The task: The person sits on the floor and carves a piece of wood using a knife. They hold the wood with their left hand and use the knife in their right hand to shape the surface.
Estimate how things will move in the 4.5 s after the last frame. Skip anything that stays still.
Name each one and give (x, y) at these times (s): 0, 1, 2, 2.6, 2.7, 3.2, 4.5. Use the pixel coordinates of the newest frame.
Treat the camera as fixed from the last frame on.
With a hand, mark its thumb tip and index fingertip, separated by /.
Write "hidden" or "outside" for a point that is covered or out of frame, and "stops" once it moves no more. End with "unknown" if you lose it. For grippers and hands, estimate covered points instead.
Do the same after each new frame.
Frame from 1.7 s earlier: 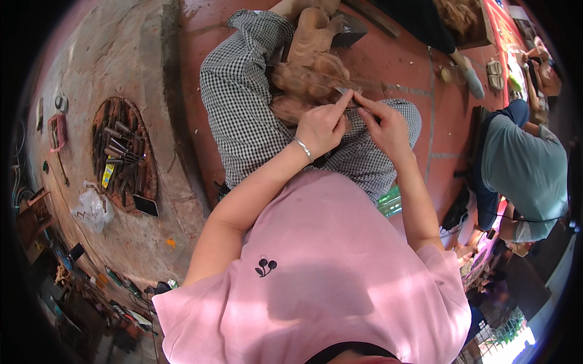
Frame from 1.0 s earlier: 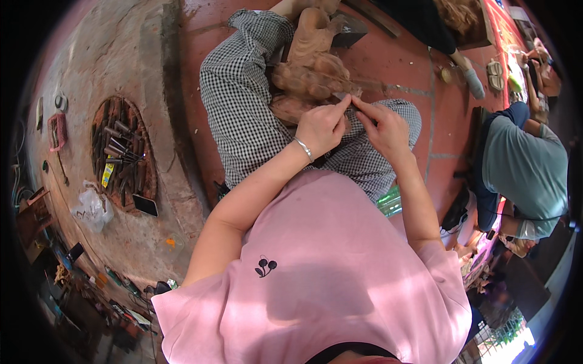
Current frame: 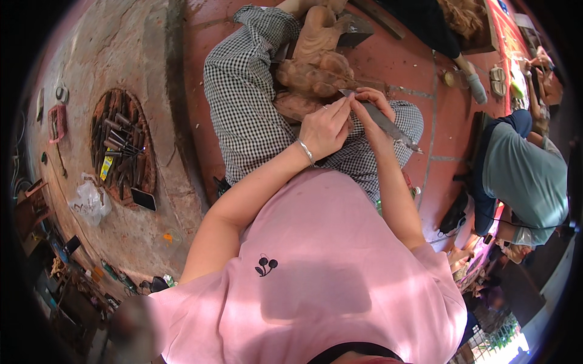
steel carving knife: (380, 119) (382, 112) (383, 100) (385, 94) (384, 93) (383, 103) (383, 109)
right hand: (354, 104)/(358, 98) (354, 99)/(355, 94) (362, 90)/(358, 82) (364, 86)/(359, 81) (363, 86)/(358, 80) (360, 91)/(356, 83) (358, 96)/(357, 86)

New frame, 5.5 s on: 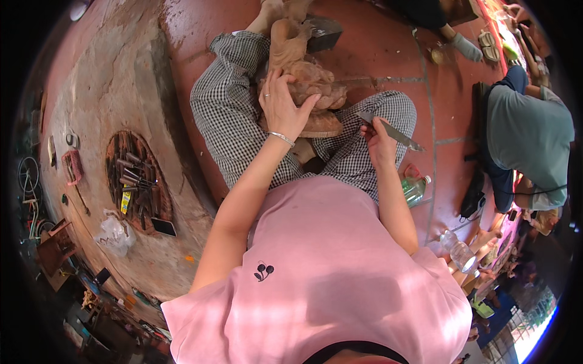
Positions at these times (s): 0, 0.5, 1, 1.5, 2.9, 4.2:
steel carving knife: (390, 130) (383, 133) (308, 117) (295, 121) (266, 125) (315, 148)
left hand: (312, 99)/(291, 77) (296, 100)/(288, 88) (305, 140)/(315, 128) (301, 122)/(296, 103) (285, 117)/(298, 112) (320, 132)/(321, 119)
right hand: (377, 118)/(372, 117) (374, 118)/(366, 122) (313, 137)/(305, 134) (309, 139)/(299, 113) (296, 140)/(304, 105) (321, 123)/(320, 110)

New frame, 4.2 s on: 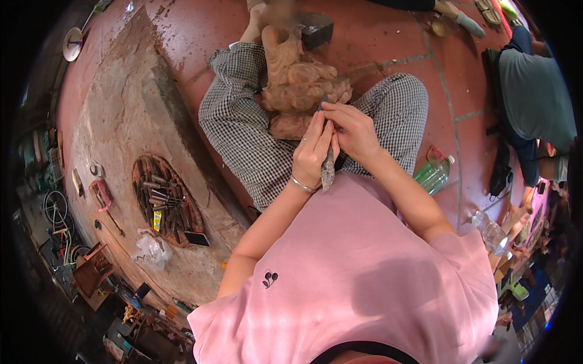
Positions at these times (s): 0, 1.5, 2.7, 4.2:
steel carving knife: (326, 148) (316, 150) (309, 144) (292, 141)
left hand: (329, 132)/(327, 119) (319, 132)/(318, 120) (315, 131)/(314, 117) (304, 128)/(307, 115)
right hand: (328, 122)/(325, 110) (323, 124)/(319, 115) (318, 120)/(316, 111) (312, 120)/(312, 108)

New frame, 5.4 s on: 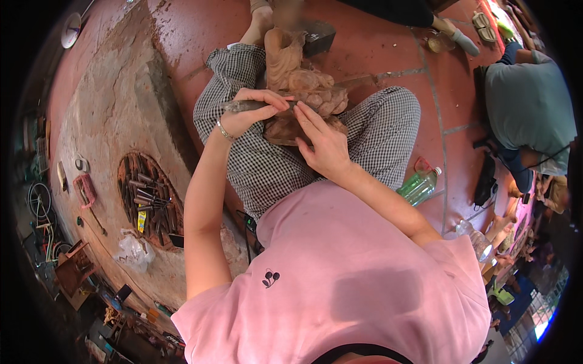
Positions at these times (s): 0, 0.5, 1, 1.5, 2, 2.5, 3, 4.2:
left hand: (277, 110)/(283, 110) (279, 102)/(283, 103) (274, 107)/(280, 105) (267, 99)/(269, 98) (268, 102)/(273, 100) (271, 103)/(277, 99) (276, 110)/(282, 106) (282, 101)/(288, 97)
right hand: (300, 141)/(298, 107) (301, 142)/(300, 105) (301, 142)/(297, 105) (297, 130)/(291, 95) (298, 132)/(291, 97) (299, 130)/(292, 95) (302, 133)/(293, 97) (308, 122)/(293, 89)

